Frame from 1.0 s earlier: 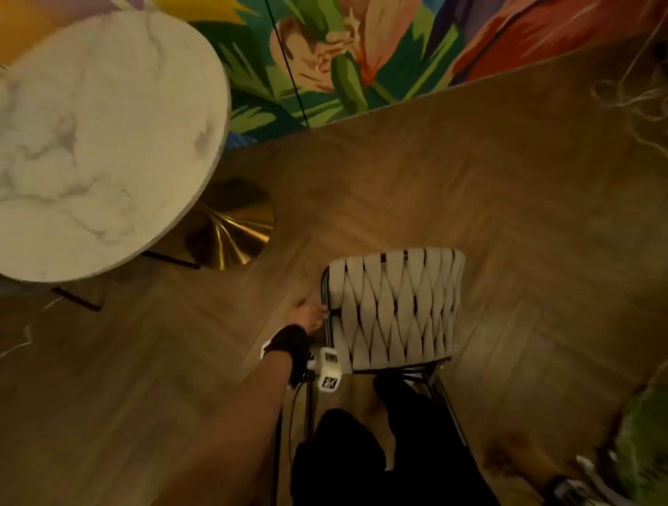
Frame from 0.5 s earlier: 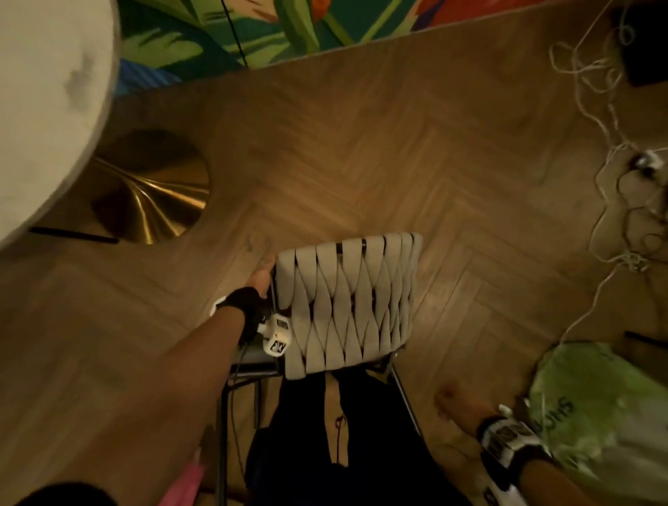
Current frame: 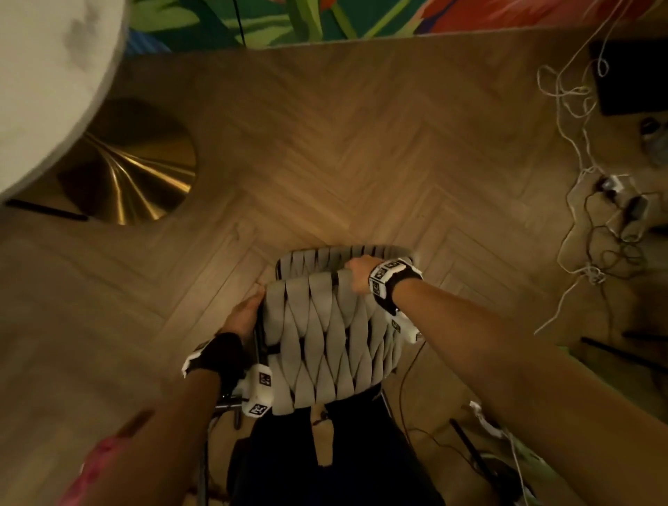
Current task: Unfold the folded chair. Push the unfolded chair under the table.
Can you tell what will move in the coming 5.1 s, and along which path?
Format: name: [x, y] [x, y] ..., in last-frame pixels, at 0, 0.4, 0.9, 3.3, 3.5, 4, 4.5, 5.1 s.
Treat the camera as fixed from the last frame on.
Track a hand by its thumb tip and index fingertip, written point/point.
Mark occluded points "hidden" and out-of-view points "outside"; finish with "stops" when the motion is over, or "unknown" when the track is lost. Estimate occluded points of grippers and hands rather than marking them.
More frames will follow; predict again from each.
grey woven-back chair: [326, 334] [334, 320] [329, 166] [325, 268] [317, 238] [320, 167] [343, 67] [331, 42]
left hand: [267, 282]/[270, 295] [280, 299]/[276, 301] [270, 253]/[259, 241] [264, 405]/[259, 402] [246, 364]/[244, 367] [235, 274]/[242, 274] [269, 188]/[275, 192] [277, 154]/[272, 142]
right hand: [352, 283]/[348, 268] [371, 278]/[365, 269] [401, 225]/[387, 204] [404, 367]/[405, 360] [393, 341]/[393, 337] [399, 252]/[398, 256] [399, 147]/[396, 158] [409, 114]/[409, 123]

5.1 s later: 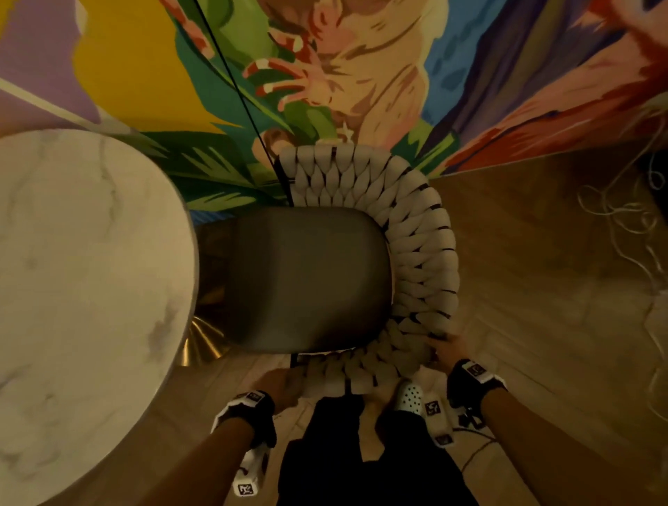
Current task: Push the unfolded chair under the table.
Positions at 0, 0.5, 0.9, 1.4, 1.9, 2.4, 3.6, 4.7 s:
grey woven-back chair: [350, 273] [328, 262] [320, 261] [317, 262] [315, 259] [305, 266] [296, 259] [291, 267]
left hand: [300, 402]/[298, 376] [294, 384]/[287, 369] [285, 379]/[278, 370] [282, 381]/[280, 353] [284, 374]/[285, 349] [272, 382]/[272, 359] [275, 375]/[278, 351] [269, 383]/[272, 357]
right hand: [422, 342]/[426, 341] [414, 315]/[419, 312] [402, 309]/[408, 303] [398, 329]/[401, 322] [390, 324]/[395, 319] [375, 338]/[375, 329] [376, 328]/[360, 318] [361, 323]/[353, 319]

